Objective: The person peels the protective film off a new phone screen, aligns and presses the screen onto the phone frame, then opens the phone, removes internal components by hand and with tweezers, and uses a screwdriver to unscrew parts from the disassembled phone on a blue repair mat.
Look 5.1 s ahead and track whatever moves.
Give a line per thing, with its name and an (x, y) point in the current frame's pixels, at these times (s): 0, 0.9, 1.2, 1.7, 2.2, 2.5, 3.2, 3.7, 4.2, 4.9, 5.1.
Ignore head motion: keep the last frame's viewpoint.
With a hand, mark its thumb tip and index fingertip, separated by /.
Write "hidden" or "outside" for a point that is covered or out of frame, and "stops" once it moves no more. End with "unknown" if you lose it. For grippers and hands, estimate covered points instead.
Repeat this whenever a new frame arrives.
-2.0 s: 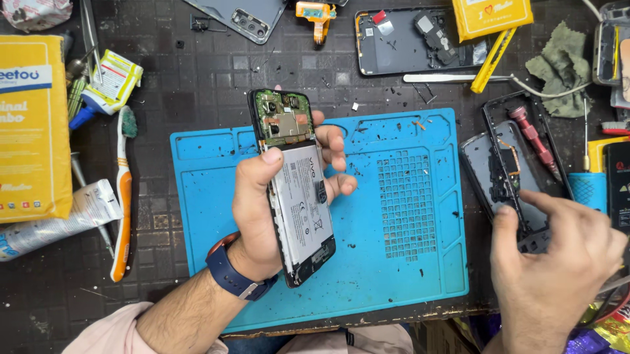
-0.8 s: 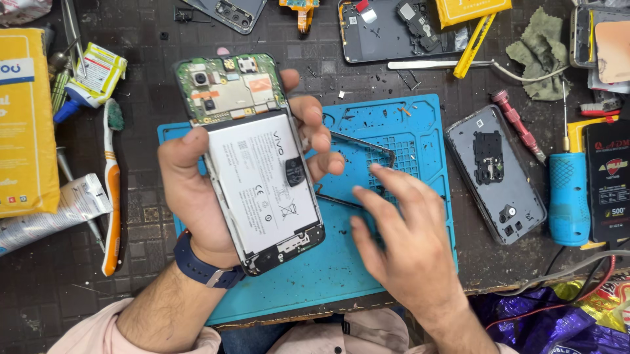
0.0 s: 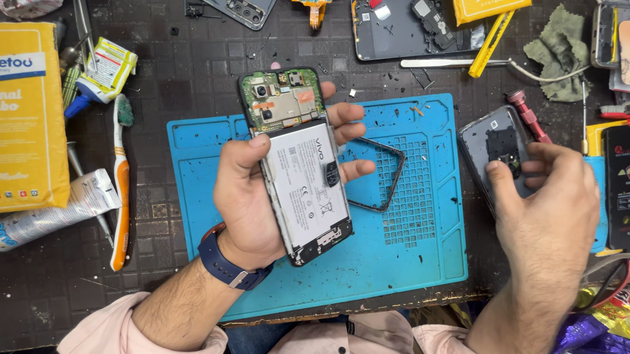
opened Vivo phone with exposed battery: (296, 165) (326, 167) (325, 163) (335, 170) (346, 187) (299, 146) (231, 116) (226, 122) (256, 132) (309, 162) (308, 165)
black plastic phone frame: (352, 170) (352, 170) (352, 170) (352, 170) (352, 170) (352, 170) (341, 155) (356, 147) (417, 107) (381, 140) (375, 146)
black motherboard cover plate: (503, 153) (450, 102) (419, 106) (399, 112) (368, 135) (459, 125) hidden hidden (421, 143) stops
left hand: (255, 138)/(329, 92) (290, 141)/(358, 96) (289, 138)/(361, 97) (304, 149)/(372, 121) (326, 162)/(394, 133) (254, 124)/(330, 80) (152, 98)/(241, 8) (97, 78)/outside (178, 91)/(269, 30) (319, 145)/(333, 80) (324, 144)/(331, 80)
right hand: (491, 165)/(536, 149) (457, 94)/(474, 71) (438, 102)/(457, 57) (436, 108)/(450, 100) (416, 116)/(426, 114) (489, 78)/(478, 81) (345, 209)/(354, 118) (358, 194)/(374, 98) (419, 159)/(454, 65) (404, 197)/(401, 106) (401, 198)/(397, 107)

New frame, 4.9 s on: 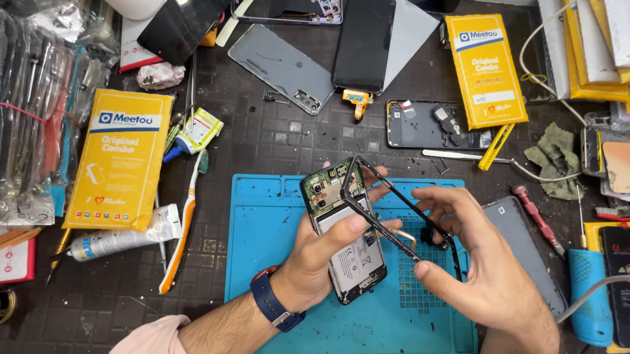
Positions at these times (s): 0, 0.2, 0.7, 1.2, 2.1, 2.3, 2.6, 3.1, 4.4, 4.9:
opened Vivo phone with exposed battery: (345, 231) (343, 233) (343, 235) (346, 243) (345, 251) stops
black plastic phone frame: (404, 221) (399, 225) (383, 227) (379, 233) (358, 223) stops
left hand: (357, 220)/(369, 169) (360, 220)/(367, 169) (368, 241)/(372, 183) (366, 248)/(379, 193) (319, 205)/(375, 197) (322, 208)/(375, 198) (325, 214)/(377, 215) (331, 213)/(374, 228) (328, 220)/(365, 216) (324, 217)/(369, 204)
right hand: (419, 270)/(420, 194) (416, 271)/(417, 195) (376, 261)/(385, 239) (359, 266)/(372, 254) (349, 243)/(354, 224) (348, 244)/(354, 228) (347, 242)/(356, 228) (347, 240)/(361, 230) (350, 241)/(357, 230) (347, 243)/(349, 229)

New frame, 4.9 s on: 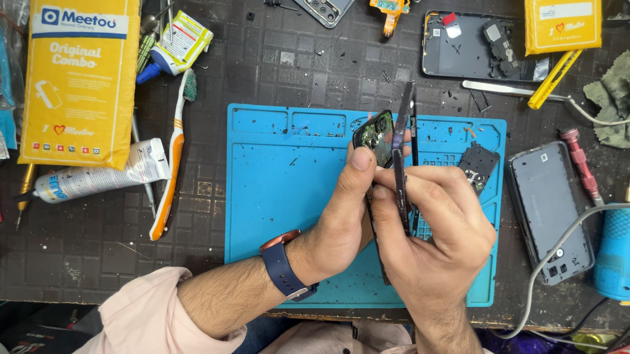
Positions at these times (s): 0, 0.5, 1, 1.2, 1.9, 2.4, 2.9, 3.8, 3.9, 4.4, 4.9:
opened Vivo phone with exposed battery: (375, 192) (377, 191) (379, 192) (379, 192) (377, 193) (379, 193) (376, 193) (375, 189) (373, 189) (374, 185) (379, 172)
black plastic phone frame: (406, 160) (422, 156) (428, 151) (432, 150) (423, 142) (436, 136) (405, 146) (412, 143) (405, 147) (413, 148) (388, 156)
left hand: (357, 152)/(408, 141) (354, 148)/(403, 134) (359, 149)/(396, 128) (359, 151)/(395, 128) (359, 153)/(396, 132) (349, 148)/(403, 136) (354, 149)/(406, 156) (348, 142)/(408, 147) (343, 143)/(405, 142) (339, 140)/(402, 139) (331, 130)/(399, 126)
right hand: (381, 186)/(388, 168) (383, 184)/(389, 169) (387, 179)/(392, 170) (386, 176)/(389, 174) (381, 181)/(387, 166) (389, 179)/(388, 170) (385, 179)/(392, 170) (385, 180)/(390, 173) (383, 183)/(389, 172) (383, 191)/(386, 165) (368, 202)/(369, 166)

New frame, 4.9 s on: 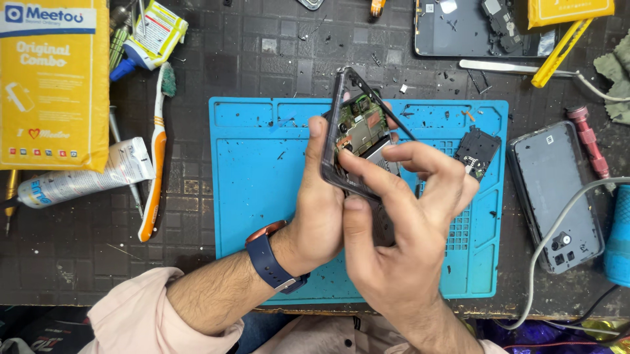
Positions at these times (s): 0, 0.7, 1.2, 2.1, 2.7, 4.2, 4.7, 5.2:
opened Vivo phone with exposed battery: (366, 165) (363, 175) (362, 167) (385, 193) (386, 193) (383, 197) stops
black plastic phone frame: (372, 148) (359, 155) (360, 154) (389, 191) (392, 191) (393, 202) stops
black motherboard cover plate: (476, 153) (476, 153) (476, 153) (489, 168) (471, 85) (411, 142) (412, 145) (403, 147)
left hand: (311, 122)/(387, 114) (302, 110)/(387, 108) (292, 99)/(388, 93) (343, 117)/(423, 121) (355, 123)/(432, 140) (361, 115)/(435, 150) (361, 115)/(433, 152) (355, 112)/(430, 143)
right hand: (353, 198)/(352, 160) (370, 213)/(422, 141) (358, 232)/(427, 147) (451, 184)/(496, 127) (508, 78)/(541, 72) (449, 128)/(442, 110) (448, 129)/(439, 114) (446, 150)/(439, 102)

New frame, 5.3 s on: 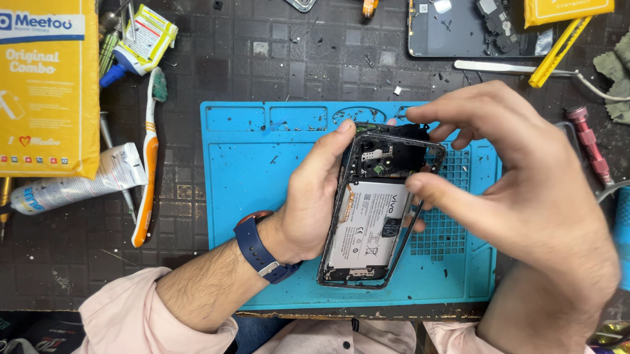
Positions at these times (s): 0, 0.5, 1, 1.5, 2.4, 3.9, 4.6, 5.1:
opened Vivo phone with exposed battery: (373, 205) (371, 202) (369, 201) (374, 201) (381, 200) (377, 195) (377, 190) (373, 185)
black plastic phone frame: (382, 208) (380, 207) (381, 207) (378, 205) (384, 200) (380, 194) (379, 189) (376, 184)
black motherboard cover plate: (392, 152) (385, 151) (382, 151) (387, 151) (394, 150) (389, 146) (388, 142) (378, 130)
left hand: (343, 118)/(420, 146) (340, 117)/(410, 147) (336, 116)/(406, 147) (360, 146)/(423, 152) (360, 136)/(411, 128) (355, 133)/(396, 137) (344, 126)/(401, 118) (327, 114)/(390, 127)
right hand: (415, 185)/(420, 116) (388, 176)/(403, 117) (394, 157)/(405, 111) (412, 135)/(405, 113) (426, 124)/(423, 111) (412, 113)/(408, 109) (430, 114)/(411, 100) (427, 118)/(402, 90)

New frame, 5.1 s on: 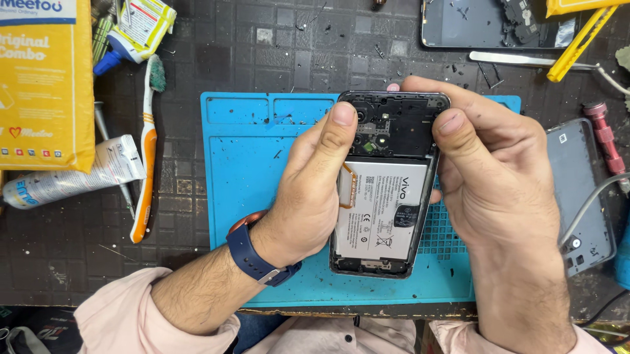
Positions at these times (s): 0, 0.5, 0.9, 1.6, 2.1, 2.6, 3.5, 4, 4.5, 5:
opened Vivo phone with exposed battery: (384, 185) (359, 150) (359, 169) (352, 160) (405, 185) (418, 185) (447, 217) (470, 233) (459, 222) (449, 212)
black plastic phone frame: (387, 184) (359, 149) (357, 169) (348, 167) (407, 187) (420, 187) (446, 226) (470, 246) (462, 235) (446, 222)
black motherboard cover plate: (391, 126) (341, 89) (321, 103) (306, 116) hidden hidden hidden hidden hidden hidden
left hand: (336, 108)/(403, 123) (284, 77)/(370, 60) (313, 119)/(306, 44) (324, 121)/(306, 86) (407, 202)/(412, 177) (408, 199)/(417, 171) (421, 214)/(445, 209) (445, 239)/(457, 209) (425, 266)/(424, 230) (414, 268)/(414, 223)
right hand: (445, 114)/(417, 84) (397, 162)/(372, 152) (394, 154)/(372, 143) (406, 202)/(380, 172) (441, 204)/(437, 174) (444, 199)/(457, 179) (463, 236)/(485, 225) (517, 246)/(552, 247) (466, 218)/(526, 201) (464, 223)/(471, 212)

